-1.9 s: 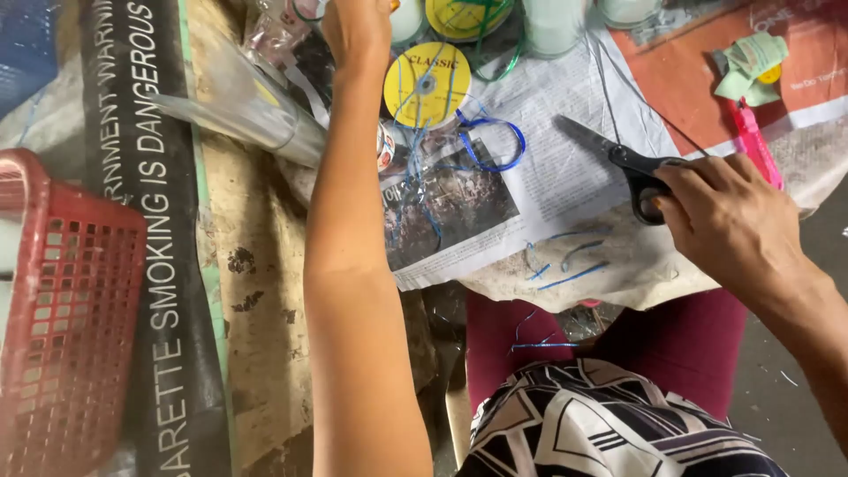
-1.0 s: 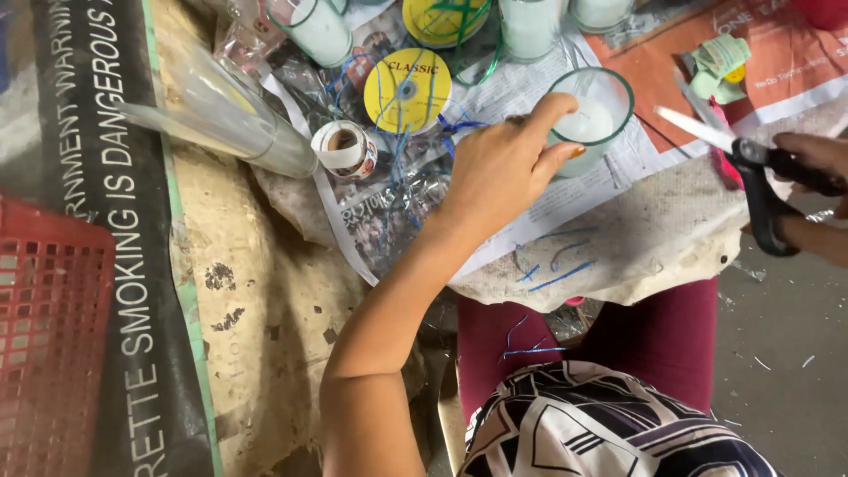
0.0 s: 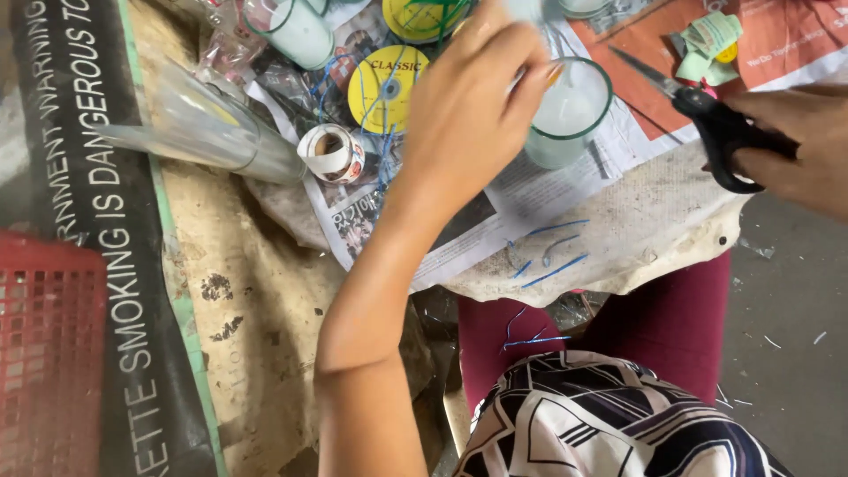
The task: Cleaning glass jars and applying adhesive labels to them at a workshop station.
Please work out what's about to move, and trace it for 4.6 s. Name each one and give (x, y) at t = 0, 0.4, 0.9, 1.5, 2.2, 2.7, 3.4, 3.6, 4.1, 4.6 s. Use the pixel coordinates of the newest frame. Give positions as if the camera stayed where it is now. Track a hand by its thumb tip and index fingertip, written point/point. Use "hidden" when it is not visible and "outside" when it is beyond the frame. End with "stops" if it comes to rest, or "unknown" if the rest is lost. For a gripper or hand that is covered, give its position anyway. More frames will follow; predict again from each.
glass jar with white candle: (564, 113) (564, 113) (564, 113) (546, 109) (525, 104) (532, 123) (533, 120) (533, 127) (536, 125) (539, 133)
black-handled scissors: (705, 113) (640, 150) (630, 165) stops
pink utility knife: (709, 91) (709, 91) (706, 104) (719, 103) (596, 96) (597, 31) (569, 84) (589, 66) (578, 100) (576, 76)
left hand: (542, 62)/(523, 79) (399, 271)/(404, 276) (413, 263)/(410, 236) (569, 147)/(501, 84) (482, 88)/(542, 76) (494, 96)/(536, 91) (493, 93)/(539, 96) (493, 101)/(530, 98) (496, 100)/(542, 93) (503, 102)/(547, 95)
right hand: (738, 154)/(715, 112) (641, 188)/(638, 157) (718, 124)/(733, 122) (762, 131)/(755, 123) (625, 111)/(622, 110) (655, 50)/(624, 22) (633, 82)/(587, 83) (657, 75)/(606, 64) (635, 84)/(602, 106) (632, 62)/(600, 70)

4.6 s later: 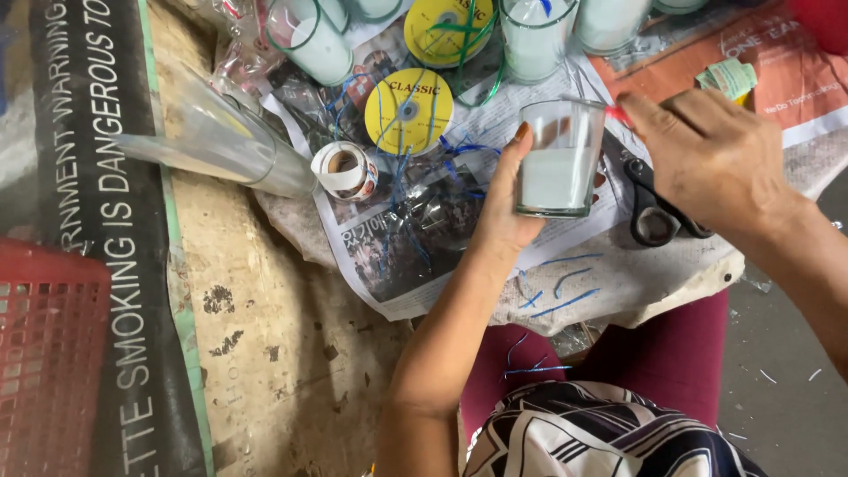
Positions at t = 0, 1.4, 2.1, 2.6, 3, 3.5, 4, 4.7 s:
glass jar with white candle: (559, 159) (576, 152) (565, 165) (583, 149) (599, 158) (604, 162) (617, 166) (621, 168)
pink utility knife: (617, 114) (671, 128) (625, 151) (716, 74) (697, 125) (702, 131) (679, 151) (673, 151)
left hand: (527, 127)/(569, 123) (592, 197)/(557, 106) (548, 165)/(560, 144) (601, 187)/(549, 102) (592, 187)/(594, 122) (615, 189)/(610, 126) (612, 181)/(620, 128) (606, 196)/(628, 137)
right hand: (660, 98)/(628, 103) (698, 126)/(666, 116) (660, 138)/(632, 139) (743, 80)/(705, 63) (754, 116)/(677, 127) (756, 127)/(687, 130) (753, 136)/(693, 146) (764, 160)/(737, 143)

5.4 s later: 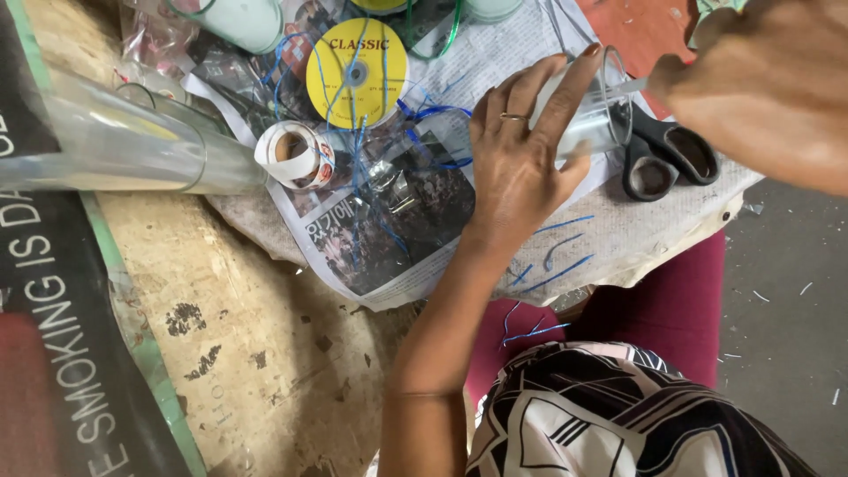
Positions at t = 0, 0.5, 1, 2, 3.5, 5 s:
pink utility knife: (637, 86) (630, 86) (620, 86) (621, 84) (636, 101) (680, 36)
left hand: (575, 142)/(589, 62) (575, 143)/(588, 61) (581, 141)/(589, 58) (585, 145)/(576, 54) (580, 154)/(577, 60) (589, 127)/(567, 60)
right hand: (748, 98)/(724, 75) (694, 103)/(705, 127) (763, 86)/(751, 124) (697, 63)/(674, 69) (690, 103)/(684, 118) (702, 24)/(718, 30)

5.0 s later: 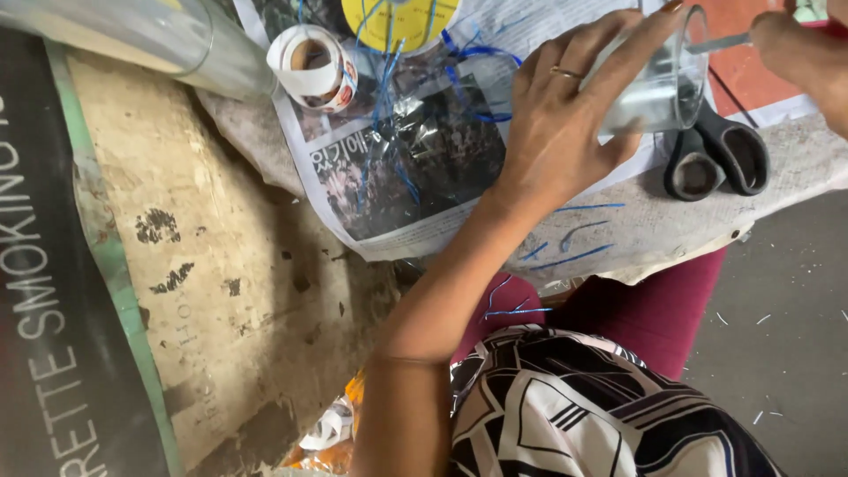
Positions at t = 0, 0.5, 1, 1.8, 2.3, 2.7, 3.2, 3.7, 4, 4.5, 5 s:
glass jar with white candle: (649, 74) (653, 75) (648, 81) (647, 79) (625, 95) (619, 99) (623, 96) (675, 78) (684, 85) (669, 87) (654, 91)
pink utility knife: (745, 40) (769, 62) (788, 43) (747, 51) (721, 74) (711, 39) outside (762, 35) (759, 66) (734, 83) (742, 74)
left hand: (652, 110)/(657, 25) (656, 116)/(663, 25) (650, 107)/(664, 35) (639, 105)/(660, 35) (603, 84)/(620, 46) (588, 72)/(631, 62) (600, 81)/(616, 44) (668, 127)/(665, 29) (672, 145)/(676, 38) (659, 114)/(677, 49) (654, 120)/(677, 52)
right hand: (773, 31)/(785, 42) (765, 40)/(830, 72) (774, 61)/(799, 67) (826, 60)/(762, 40) (755, 65)/(746, 59) (758, 8)/(729, 26) outside (810, 22)/(781, 36) (820, 67)/(772, 56) (831, 87)/(781, 98) (832, 95)/(785, 77)

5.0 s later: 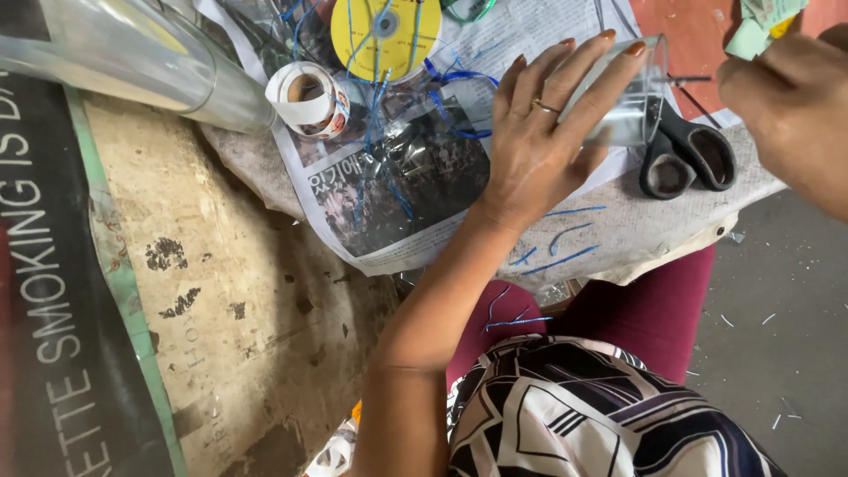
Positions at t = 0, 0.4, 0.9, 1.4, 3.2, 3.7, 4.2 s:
glass jar with white candle: (617, 95) (610, 96) (613, 91) (609, 108) (561, 204) (604, 83) (645, 53)
pink utility knife: (702, 78) (703, 72) (685, 80) (749, 47) hidden hidden outside
left hand: (621, 122)/(633, 60) (616, 131)/(627, 62) (586, 120)/(634, 60) (616, 118)/(604, 42) (593, 181)/(591, 193) (629, 143)/(572, 18) (612, 148)/(557, 16)
right hand: (786, 91)/(741, 78) (805, 99)/(774, 106) (778, 117)/(757, 116) (799, 45)/(753, 62) unknown

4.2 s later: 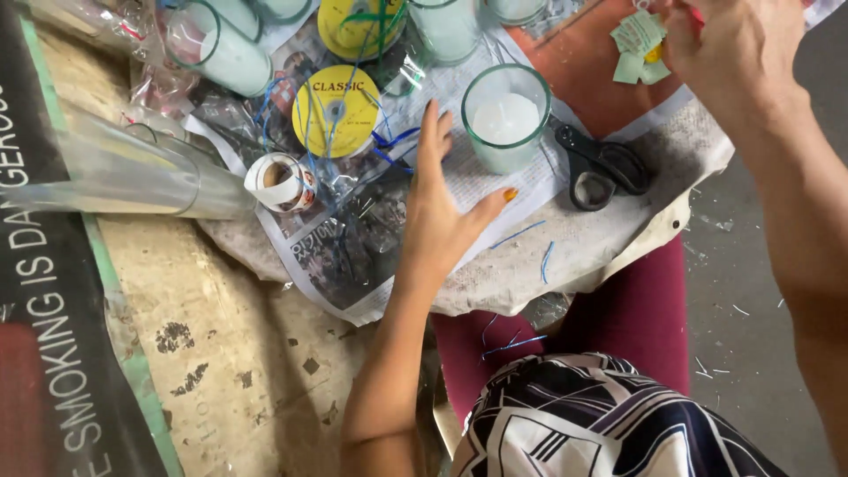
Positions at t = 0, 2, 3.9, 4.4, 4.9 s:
glass jar with white candle: (505, 118) (472, 108) (487, 114) (487, 119) (493, 112)
small green paper label: hidden (731, 105) (505, 136) (500, 143) (512, 130)
left hand: (505, 191)/(431, 105) (437, 104)/(486, 97) (513, 141)/(463, 83) (506, 148)/(458, 97) (506, 145)/(459, 83)
right hand: (674, 20)/(668, 13) (753, 135)/(726, 116) unknown

